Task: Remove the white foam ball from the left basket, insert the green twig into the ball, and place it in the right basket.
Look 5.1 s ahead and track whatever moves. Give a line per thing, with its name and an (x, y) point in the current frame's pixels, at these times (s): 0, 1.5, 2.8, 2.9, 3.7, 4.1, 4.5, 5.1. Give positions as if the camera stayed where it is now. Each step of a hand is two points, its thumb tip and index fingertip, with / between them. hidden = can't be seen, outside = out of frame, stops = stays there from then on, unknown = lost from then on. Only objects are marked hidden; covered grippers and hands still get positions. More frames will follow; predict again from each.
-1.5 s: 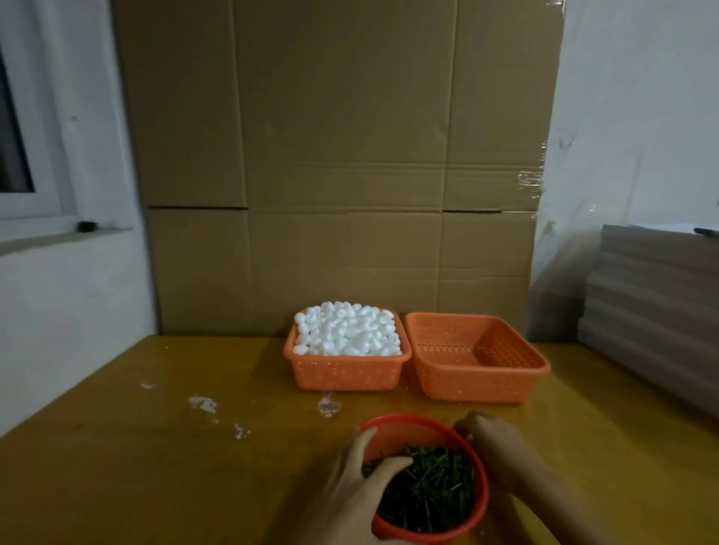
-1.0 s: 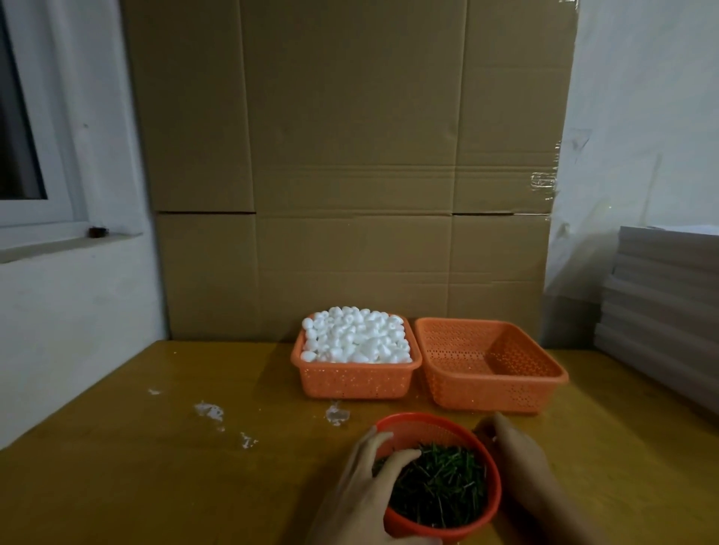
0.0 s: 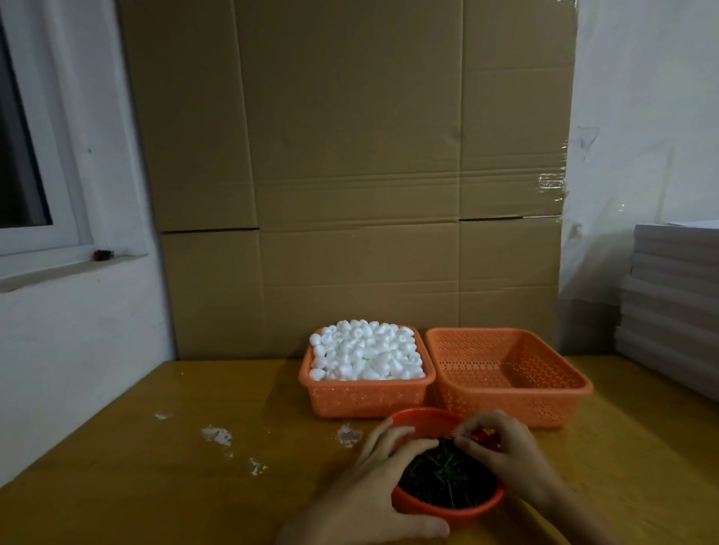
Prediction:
white foam ball: hidden (389, 385) (408, 402) (408, 402) (412, 414) (414, 413) (413, 410) (411, 406)
left hand: (452, 522)/(442, 434) (389, 379)/(389, 370) (414, 414)/(398, 375) (414, 417)/(397, 376) (418, 425)/(405, 383) (419, 425)/(406, 388) (422, 419)/(406, 386) (419, 413)/(415, 393)
right hand: (458, 441)/(457, 439) (465, 448)/(462, 445) (474, 441)/(471, 438) stops

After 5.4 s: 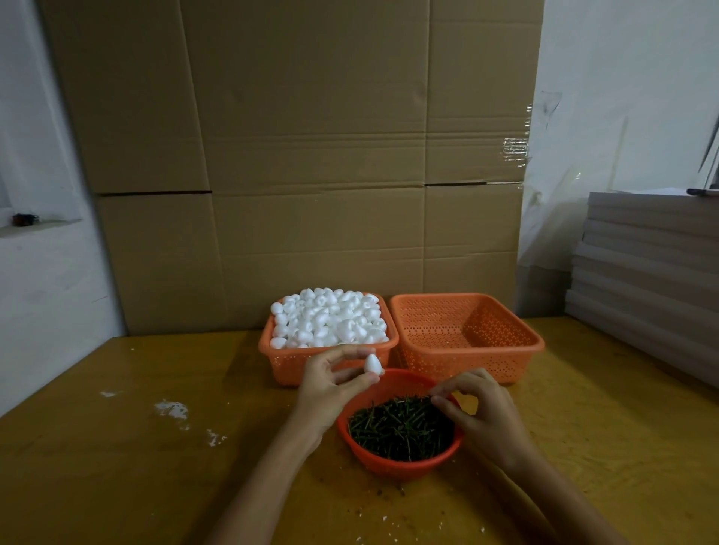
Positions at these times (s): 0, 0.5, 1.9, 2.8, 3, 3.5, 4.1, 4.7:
left hand: (381, 376)/(374, 351) (383, 374)/(375, 357) (385, 382)/(367, 330) (380, 367)/(377, 360) stops

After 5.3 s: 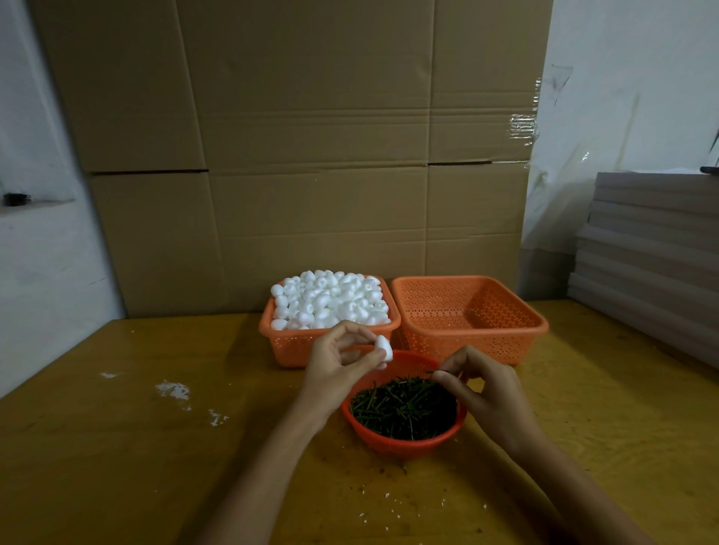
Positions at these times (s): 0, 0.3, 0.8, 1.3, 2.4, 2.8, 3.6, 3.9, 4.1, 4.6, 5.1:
white foam ball: (383, 348) (384, 350) (391, 354) (398, 363) (407, 374) (407, 375) (409, 374) (408, 373) (412, 362) (468, 320) (398, 347)
green twig: (434, 372) (432, 369) (431, 368) (427, 369) (424, 378) (422, 380) (418, 387) (414, 387) (419, 377) (478, 328) (417, 354)
left hand: (391, 349)/(379, 336) (390, 354)/(381, 322) (392, 360)/(389, 343) (397, 374)/(397, 349) (407, 381)/(407, 359) (408, 382)/(407, 360) (410, 373)/(402, 352) (407, 367)/(404, 353) (391, 351)/(399, 337) (389, 351)/(396, 348) (398, 359)/(394, 326)
right hand: (439, 375)/(440, 376) (440, 375)/(442, 374) (439, 379)/(435, 365) (440, 377)/(434, 367) (433, 387)/(427, 377) (430, 387)/(423, 378) (418, 394)/(420, 385) (416, 395)/(419, 385) (421, 385)/(425, 378) (479, 331)/(480, 325) (424, 361)/(422, 355)

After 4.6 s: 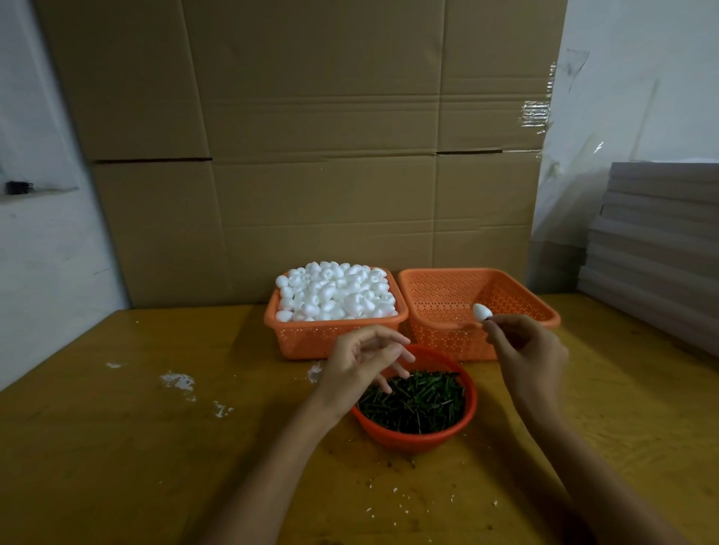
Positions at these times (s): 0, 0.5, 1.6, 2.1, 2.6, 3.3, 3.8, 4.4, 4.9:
white foam ball: (482, 312) (411, 339) (465, 313) (423, 310) stops
green twig: (490, 321) (427, 347) (475, 320) hidden hidden (431, 317) stops
white foam ball: hidden hidden hidden hidden hidden (312, 302) (342, 325) (358, 330) (366, 331)
left hand: (397, 343)/(404, 341) (407, 352)/(402, 318) (402, 343)/(395, 317) (384, 333)/(386, 334) (333, 330)/(322, 311) (325, 330)/(319, 308) (345, 334)/(331, 340) (365, 333)/(359, 322) (370, 331)/(365, 319)
right hand: (490, 324)/(491, 318) (434, 355)/(431, 348) (472, 320)/(475, 321) (431, 340)/(432, 350) (396, 405)/(396, 407) (404, 400)/(401, 386) (411, 406)/(401, 389) (414, 408)/(403, 398) (413, 407)/(404, 400)

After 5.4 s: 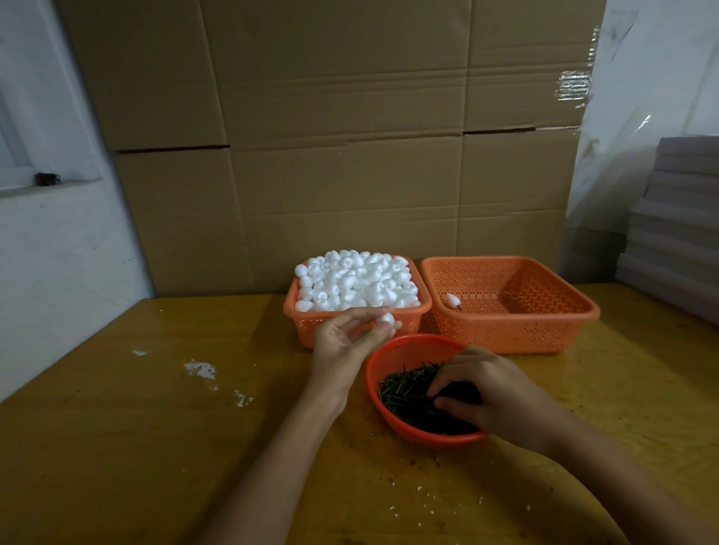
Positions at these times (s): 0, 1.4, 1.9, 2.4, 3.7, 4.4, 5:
left hand: (391, 324)/(388, 311) (395, 337)/(375, 299) (399, 340)/(379, 303) (402, 336)/(384, 306) (396, 327)/(385, 298) (392, 335)/(392, 312) (392, 340)/(386, 306)
right hand: (438, 402)/(427, 395) (438, 403)/(427, 395) (437, 403)/(427, 396) (439, 404)/(428, 396) (438, 405)/(428, 397) (443, 406)/(432, 395) (447, 393)/(435, 372)

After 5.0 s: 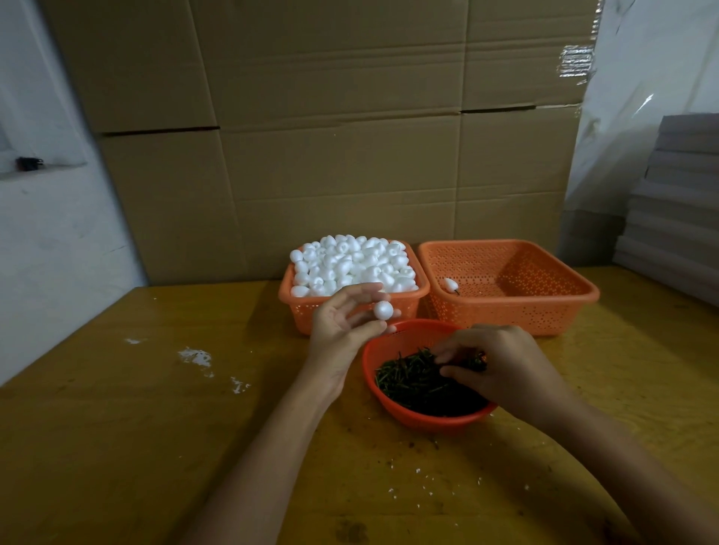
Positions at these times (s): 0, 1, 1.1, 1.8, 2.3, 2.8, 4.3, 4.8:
white foam ball: (383, 310) (395, 308) (396, 309) (400, 310) (404, 315) (415, 326) (429, 332) (432, 329)
green twig: (440, 363) (441, 337) (439, 340) (443, 332) (438, 328) (436, 330) (441, 345) (439, 346)
left hand: (389, 325)/(384, 290) (397, 311)/(390, 292) (399, 313)/(393, 294) (398, 307)/(397, 288) (408, 318)/(402, 298) (421, 333)/(407, 316) (432, 343)/(415, 310) (433, 336)/(425, 310)
right hand: (445, 376)/(434, 355) (447, 345)/(433, 322) (446, 348)/(427, 327) (451, 332)/(437, 336) (452, 330)/(444, 323) (446, 340)/(450, 333) (440, 351)/(441, 344) (433, 356)/(459, 340)

